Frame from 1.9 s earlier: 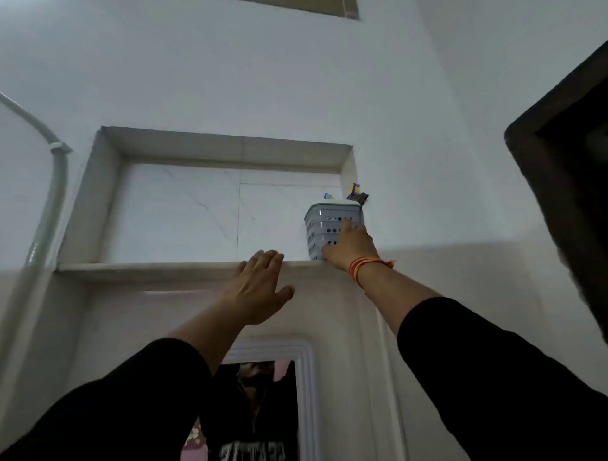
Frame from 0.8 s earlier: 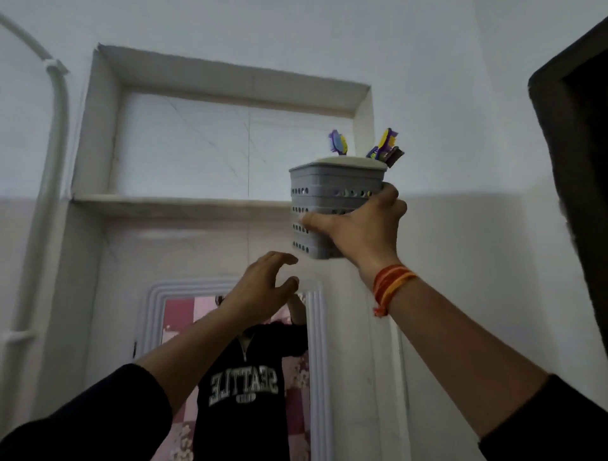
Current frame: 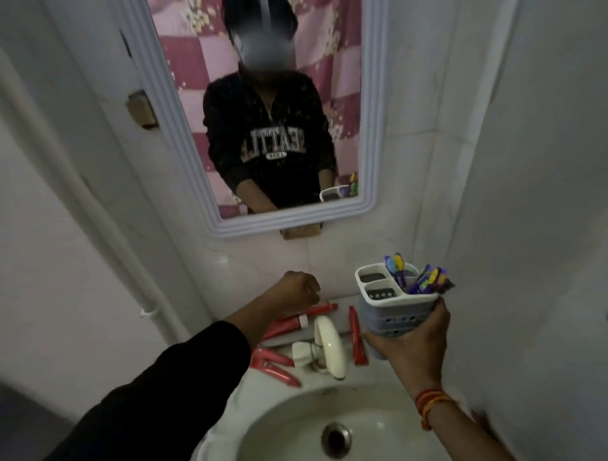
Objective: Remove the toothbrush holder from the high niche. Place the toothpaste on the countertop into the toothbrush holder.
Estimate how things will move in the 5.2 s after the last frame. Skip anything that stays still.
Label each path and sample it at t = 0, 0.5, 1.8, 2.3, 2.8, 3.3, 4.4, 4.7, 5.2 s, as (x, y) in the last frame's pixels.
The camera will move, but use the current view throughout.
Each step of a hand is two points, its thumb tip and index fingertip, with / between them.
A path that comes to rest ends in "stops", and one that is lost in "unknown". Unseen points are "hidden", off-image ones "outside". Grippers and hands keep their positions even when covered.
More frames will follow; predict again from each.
gray toothbrush holder with toothbrushes: (397, 306) (394, 337) (384, 339) (381, 339) (381, 340) (383, 340) (382, 340) (387, 345) (380, 342)
red toothpaste tube: (357, 337) (357, 340) (397, 317) hidden hidden hidden hidden hidden hidden
long red toothpaste tube: (316, 310) (316, 310) (316, 310) (326, 307) (364, 285) (385, 309) stops
red toothpaste tube with white cap: (283, 326) (283, 326) (283, 326) (283, 326) (283, 326) (283, 326) (344, 303) (350, 332) (368, 347)
left hand: (316, 300)/(316, 292) (351, 328)/(343, 320) (381, 289)/(379, 292) (316, 312)/(319, 302) (359, 289)/(365, 278) (391, 280)/(377, 283) (343, 311)/(348, 290) (372, 340)/(371, 312) (377, 315)/(372, 309)
right hand: (361, 334)/(424, 290) (363, 371)/(414, 335) (381, 373)/(393, 331) (379, 382)/(386, 347) (380, 380)/(385, 346) (381, 379)/(387, 343) (379, 379)/(385, 346) (381, 380)/(387, 348) (381, 380)/(390, 343)

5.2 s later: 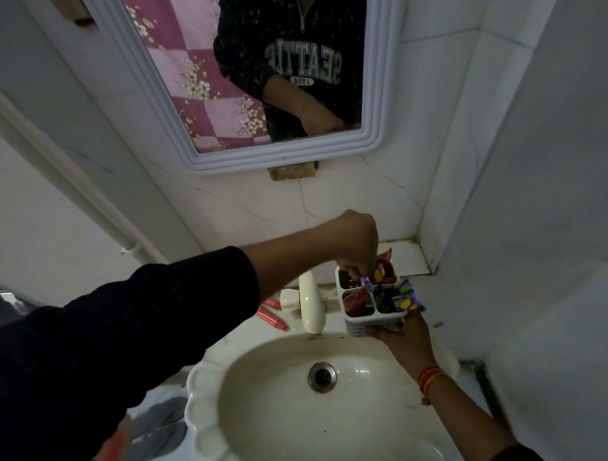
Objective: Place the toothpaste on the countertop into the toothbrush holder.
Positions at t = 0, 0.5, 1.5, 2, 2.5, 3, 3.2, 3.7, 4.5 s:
small red toothpaste tube: (271, 303) (271, 303) (346, 277) (359, 312) stops
small red toothpaste tube: (271, 318) (271, 318) (271, 318) (271, 318) (268, 320) (294, 249) (344, 251) (347, 279) (347, 279)
left hand: (366, 272)/(362, 265) (279, 284)/(279, 283) (348, 278)/(352, 270) (315, 254)/(315, 256) (264, 322)/(260, 304) (297, 258)/(296, 242) (338, 243)/(341, 231) (304, 250)/(306, 249) (263, 263)/(268, 254)
right hand: (367, 334)/(383, 298) (365, 332)/(382, 299) (361, 335)/(378, 300) (367, 331)/(381, 300) (365, 334)/(377, 302) (364, 333)/(377, 301) (367, 333)/(379, 300) (364, 332)/(379, 300) (356, 326)/(376, 299)

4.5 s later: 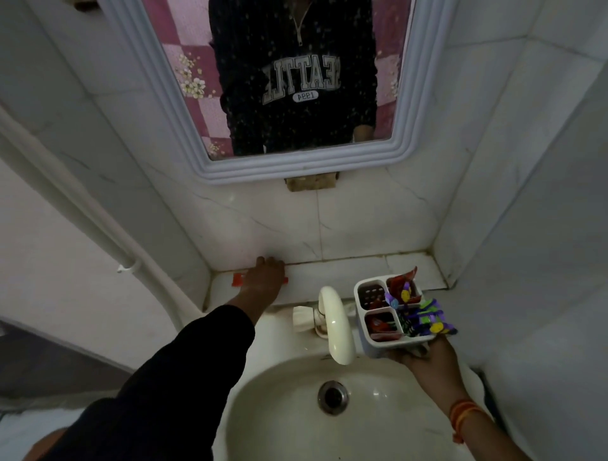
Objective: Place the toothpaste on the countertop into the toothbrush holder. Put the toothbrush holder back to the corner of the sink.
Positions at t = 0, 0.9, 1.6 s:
gray toothbrush holder with toothbrushes: (394, 313) (392, 315) (420, 267)
small red toothpaste tube: (253, 278) (376, 295) (376, 295)
left hand: (271, 277)/(276, 266) (387, 265)/(381, 267) (396, 240)/(395, 246)
right hand: (380, 349)/(399, 319) (394, 342)/(402, 316) (424, 292)/(429, 273)

